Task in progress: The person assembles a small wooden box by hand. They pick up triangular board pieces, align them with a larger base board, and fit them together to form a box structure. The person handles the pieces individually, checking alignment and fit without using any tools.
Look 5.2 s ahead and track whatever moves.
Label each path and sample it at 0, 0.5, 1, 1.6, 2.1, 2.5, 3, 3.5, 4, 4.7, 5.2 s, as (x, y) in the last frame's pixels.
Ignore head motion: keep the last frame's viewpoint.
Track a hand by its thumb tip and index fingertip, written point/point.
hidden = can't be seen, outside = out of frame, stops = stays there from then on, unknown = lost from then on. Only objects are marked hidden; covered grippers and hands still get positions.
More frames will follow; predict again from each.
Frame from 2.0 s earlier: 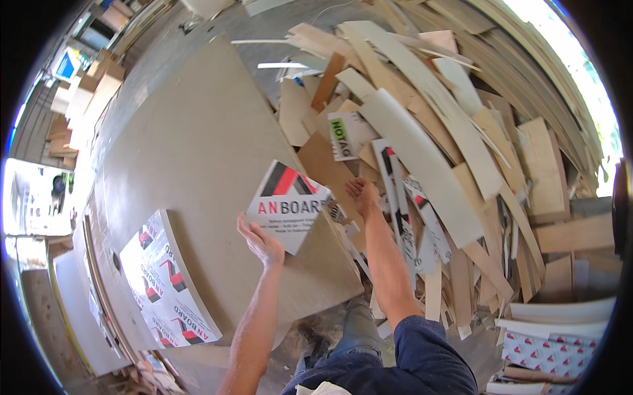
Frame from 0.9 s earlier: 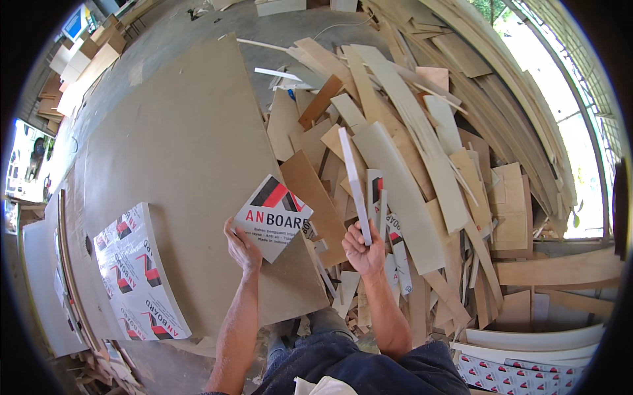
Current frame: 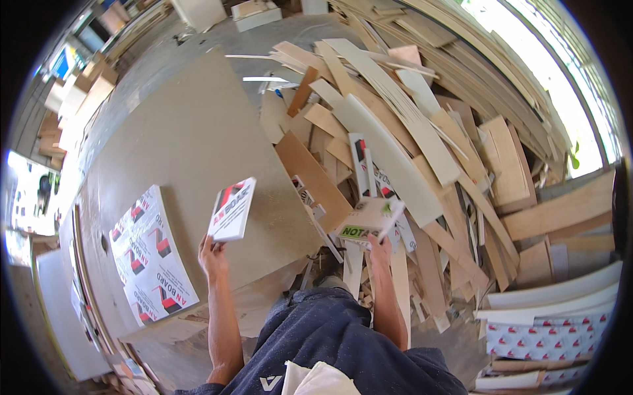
square white ANBOARD piece: (231, 210) (223, 230) (215, 238) (214, 239) (225, 235) (236, 229) (232, 240) (231, 246) (228, 251) (172, 284) (178, 279)
board piece with green NOTAG print: (370, 220) (338, 183) (331, 191) (331, 191) (331, 191) (331, 191) hidden hidden hidden hidden hidden
small rectangular white ANBOARD piece: (390, 233) (390, 233) (390, 233) (394, 233) (406, 250) (397, 239) (265, 239) (278, 230) (266, 234) stops
left hand: (208, 236)/(208, 233) (210, 254)/(206, 250) (205, 263)/(203, 260) (205, 263)/(202, 260) (213, 261)/(210, 257) (222, 257)/(219, 251) (215, 266)/(217, 260) (217, 271)/(219, 261) (212, 273)/(210, 260) (137, 276)/(144, 269) (149, 262)/(155, 261)
right hand: (372, 233)/(374, 232) (361, 210)/(360, 210) (384, 267)/(381, 269) (392, 252)/(391, 254) (412, 265)/(418, 265) (394, 268)/(398, 261) (283, 267)/(286, 255) (295, 254)/(307, 243) (275, 255)/(276, 238) (209, 296)/(202, 271) (204, 299)/(198, 278)

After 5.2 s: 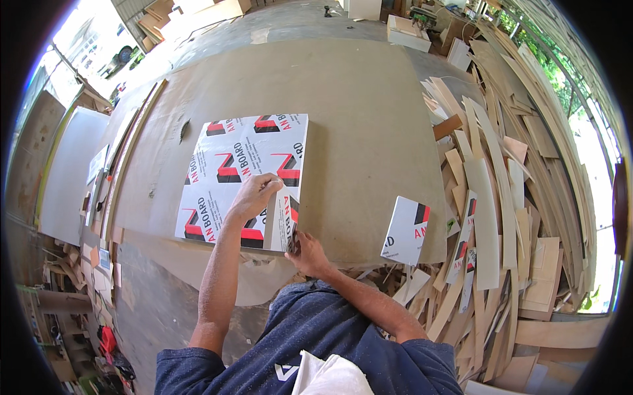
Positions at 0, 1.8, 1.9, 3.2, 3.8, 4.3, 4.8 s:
square white ANBOARD piece: (285, 219) (286, 222) (286, 223) (239, 302) (187, 307) (163, 279) (162, 234)
left hand: (280, 183)/(280, 187) (286, 185)/(285, 187) (287, 185)/(286, 187) (194, 308)/(201, 290) (165, 320)/(165, 312) (143, 291)/(145, 285) (139, 243)/(142, 239)
right hand: (288, 254)/(295, 230) (286, 251)/(296, 243) (286, 251)/(296, 243) (273, 311)/(280, 285) (208, 309)/(210, 288) (179, 285)/(184, 270) (174, 244)/(183, 231)

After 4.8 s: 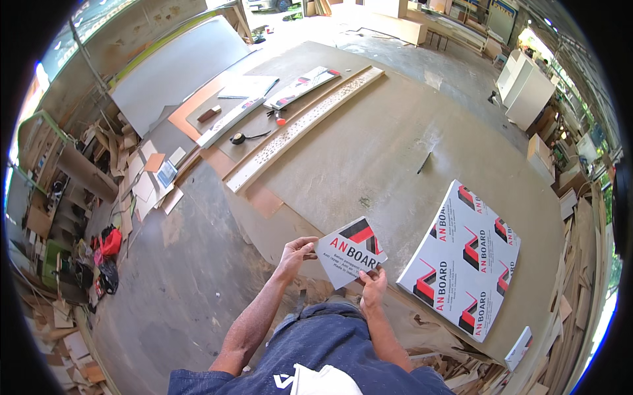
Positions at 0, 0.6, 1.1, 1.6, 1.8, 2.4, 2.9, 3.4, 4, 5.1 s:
square white ANBOARD piece: (350, 253) (388, 239) stops
long wooden T-shaped saw fence: (305, 121) (305, 121) (305, 121) (317, 118) (329, 129) (346, 145) (346, 152) (352, 146) (354, 155) (343, 145)
claw hammer with red and black handle: (277, 117) (277, 117) (277, 117) (277, 117) (277, 117) (282, 125) (294, 123) (319, 149) (338, 192) (322, 156)
left hand: (311, 244)/(315, 240) (254, 184)/(239, 165) (270, 180)/(262, 155) (277, 181)/(275, 164) (291, 197)/(291, 183) (289, 131)/(278, 128) (291, 126)/(293, 129) (318, 182)/(336, 169) (305, 216)/(318, 192) (271, 215)/(287, 189)
right hand: (360, 273)/(373, 264) (392, 265)/(402, 263) (276, 219)/(277, 228) (272, 205)/(277, 213) (274, 217)/(284, 228) (279, 219)/(282, 235) (306, 209)/(298, 214) (329, 182)/(321, 176) (348, 202)/(342, 208) (330, 168)/(328, 172)

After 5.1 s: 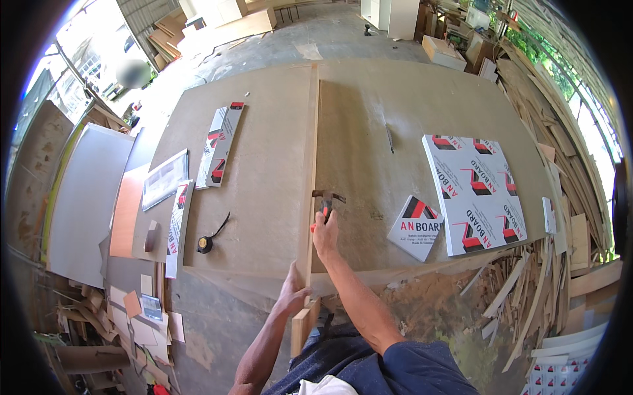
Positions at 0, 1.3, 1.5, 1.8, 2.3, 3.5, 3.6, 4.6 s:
long wooden T-shaped saw fence: (312, 173) (287, 213) (289, 209) (290, 205) (309, 165) (348, 170) (350, 168) (358, 162)
claw hammer with red and black handle: (325, 209) (333, 190) (316, 186) (317, 184) (375, 241) (439, 278) (441, 281) (475, 227)
left hand: (310, 292)/(301, 257) (270, 362)/(266, 332) (269, 362)/(266, 332) (268, 358)/(265, 328) (316, 279)/(304, 243) (336, 231)/(333, 221) (337, 227)/(336, 219) (405, 258)/(420, 238)
right hand: (325, 207)/(325, 212) (330, 187)/(331, 190) (318, 187)/(325, 186) (317, 183)/(317, 185) (376, 240)/(376, 231) (437, 288)/(433, 280) (439, 291)/(436, 282) (474, 234)/(476, 230)

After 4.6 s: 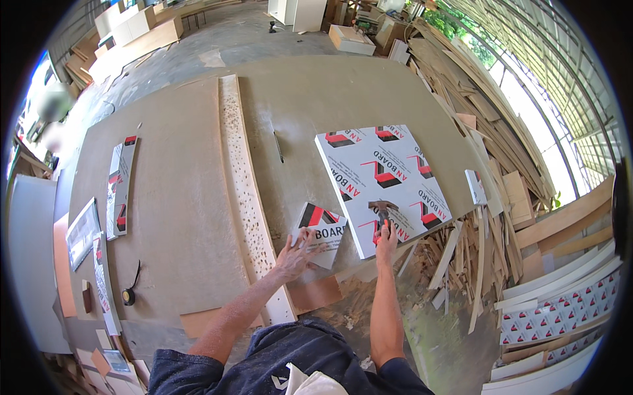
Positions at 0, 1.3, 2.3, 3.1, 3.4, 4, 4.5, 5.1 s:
square white ANBOARD piece: (319, 234) (292, 199) (296, 204) (290, 194) stops
left hand: (314, 268)/(324, 245) (260, 228)/(269, 212) (263, 232)/(269, 215) (259, 221)/(261, 203) (260, 218)/(262, 201) stops
right hand: (383, 227)/(386, 221) (309, 222)/(304, 188) (314, 232)/(310, 196) (310, 219)/(306, 184) stops

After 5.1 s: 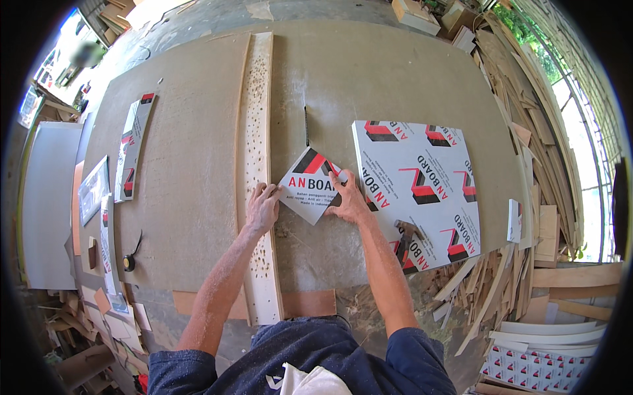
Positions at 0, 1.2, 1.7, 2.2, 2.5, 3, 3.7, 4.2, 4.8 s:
claw hammer with red and black handle: (405, 242) (405, 242) (405, 242) (405, 242) (401, 238) (306, 254) (269, 192) (272, 181) (271, 124)
left hand: (273, 202)/(280, 188) (259, 211)/(255, 193) (245, 208)/(238, 189) (258, 233)/(234, 214) (260, 235)/(235, 214) (259, 237)/(235, 213) (262, 239)/(245, 211) (263, 238)/(246, 211) (264, 205)/(251, 186)
right hand: (325, 216)/(332, 173) (327, 215)/(332, 174) (345, 207)/(362, 173) (397, 255)/(412, 256) (392, 251)/(393, 249) (302, 265)/(307, 263) (270, 202)/(283, 201) (268, 196)/(282, 195) (269, 132)/(280, 137)

